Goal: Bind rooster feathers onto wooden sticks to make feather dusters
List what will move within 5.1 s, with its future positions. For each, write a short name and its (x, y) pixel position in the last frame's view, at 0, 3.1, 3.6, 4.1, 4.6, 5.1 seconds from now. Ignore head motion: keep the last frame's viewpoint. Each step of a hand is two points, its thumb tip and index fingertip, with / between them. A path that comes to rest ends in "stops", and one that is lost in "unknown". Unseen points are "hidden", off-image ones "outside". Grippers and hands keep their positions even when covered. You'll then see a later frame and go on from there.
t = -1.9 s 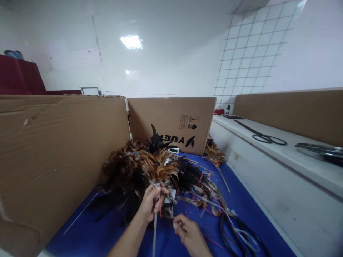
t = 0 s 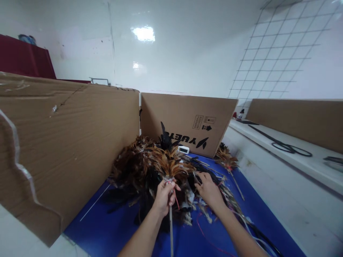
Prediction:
brown and black feather duster on wooden stick: (169, 171) hidden hidden hidden (225, 189) (226, 190)
bunch of loose black feathers: hidden (121, 198) (121, 198) (121, 198) (141, 194) (140, 185)
left hand: (175, 182)/(175, 181) (114, 220)/(104, 205) (113, 219)/(102, 203) (109, 221)/(101, 203) (145, 209)/(151, 205) (140, 187)/(138, 190)

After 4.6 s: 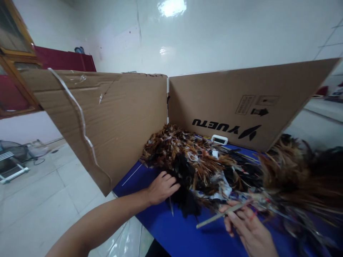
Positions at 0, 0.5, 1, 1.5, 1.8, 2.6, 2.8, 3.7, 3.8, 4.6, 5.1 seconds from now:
brown and black feather duster on wooden stick: (284, 187) (286, 188) (276, 183) (270, 184) (288, 187) (272, 188) (271, 186) (265, 186) (265, 186) (262, 185) (260, 185)
bunch of loose black feathers: (169, 175) (168, 168) (157, 167) (157, 169) (153, 163) (157, 160) (156, 160) (171, 164) stops
left hand: (173, 188)/(179, 186) (168, 169)/(166, 171) (150, 170)/(154, 172) (152, 176)/(152, 169) (149, 171)/(150, 162) (154, 167)/(155, 157) (152, 165)/(154, 156) (170, 170)/(168, 159) (168, 167)/(166, 157) (172, 168)/(169, 164) (170, 163)/(166, 166)
right hand: (229, 212)/(230, 203) (228, 209)/(227, 203) (224, 206)/(223, 200) (224, 210)/(221, 203) (230, 212)/(227, 204) (224, 213)/(222, 205) (223, 212)/(222, 205) (221, 214)/(220, 208) stops

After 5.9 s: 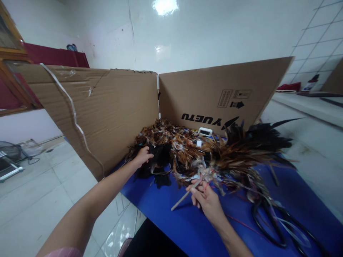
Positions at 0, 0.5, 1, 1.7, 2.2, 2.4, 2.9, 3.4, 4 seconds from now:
brown and black feather duster on wooden stick: (224, 160) (225, 159) (222, 161) (218, 161) (218, 153) (218, 157) (224, 159) (224, 160) (222, 161)
bunch of loose black feathers: (156, 153) (151, 157) (146, 157) stops
left hand: (154, 156)/(152, 153) (146, 158)/(144, 153) (140, 176)/(139, 165) (140, 177)/(139, 167) (138, 176)/(138, 169) (137, 176)/(139, 170) (138, 175)/(139, 171) (137, 175)/(139, 172) (142, 178)/(142, 170)

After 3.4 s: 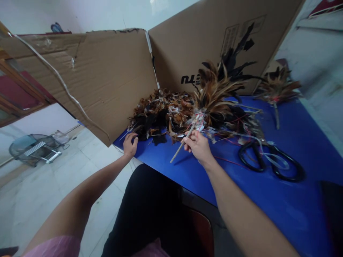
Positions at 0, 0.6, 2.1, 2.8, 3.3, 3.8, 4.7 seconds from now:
brown and black feather duster on wooden stick: (208, 106) (206, 107) (202, 110) (188, 112) (176, 105) stops
left hand: (136, 137)/(138, 135) (141, 139)/(141, 134) (162, 126)/(166, 126) (182, 113)/(188, 125) (172, 112)/(180, 116) (172, 112)/(175, 113) (171, 112)/(181, 113)
right hand: (183, 137)/(186, 135) (183, 136)/(186, 134) (182, 138)/(183, 137) (174, 141)/(175, 143) (173, 147)/(173, 148) (173, 149)/(172, 150) (173, 146)/(173, 146)

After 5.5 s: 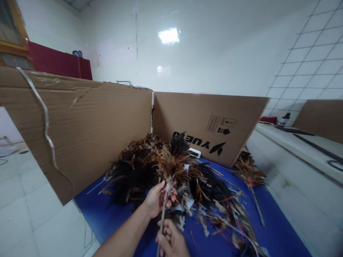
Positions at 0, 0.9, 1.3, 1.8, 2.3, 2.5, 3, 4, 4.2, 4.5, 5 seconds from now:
brown and black feather duster on wooden stick: (171, 171) (168, 169) (165, 166) (162, 165) (161, 164) (160, 163) (153, 158) (153, 159) (149, 157) stops
left hand: (166, 180)/(175, 185) (168, 183)/(169, 187) (168, 181)/(164, 184) (166, 180)/(161, 180) (159, 174)/(164, 184) (158, 173)/(165, 177) (153, 171)/(159, 172) (154, 171)/(160, 173) (151, 169)/(156, 170) stops
right hand: (157, 232)/(157, 226) (167, 223)/(164, 220) (168, 225)/(165, 219) (178, 224)/(176, 207) (175, 225)/(172, 212) (172, 229)/(166, 219) (175, 216)/(173, 206) (181, 196)/(177, 192) (166, 187)/(165, 187) (160, 187)/(160, 186) (175, 179)/(181, 185)

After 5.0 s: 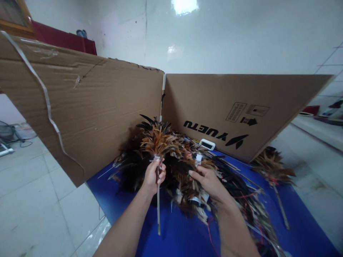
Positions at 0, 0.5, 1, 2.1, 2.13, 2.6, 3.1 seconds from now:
right hand: (189, 171)/(194, 178) (195, 168)/(194, 165) (170, 176)/(168, 173) (201, 172)/(200, 168) (202, 171)/(200, 166) (193, 178)/(191, 167) (172, 175)/(172, 170)

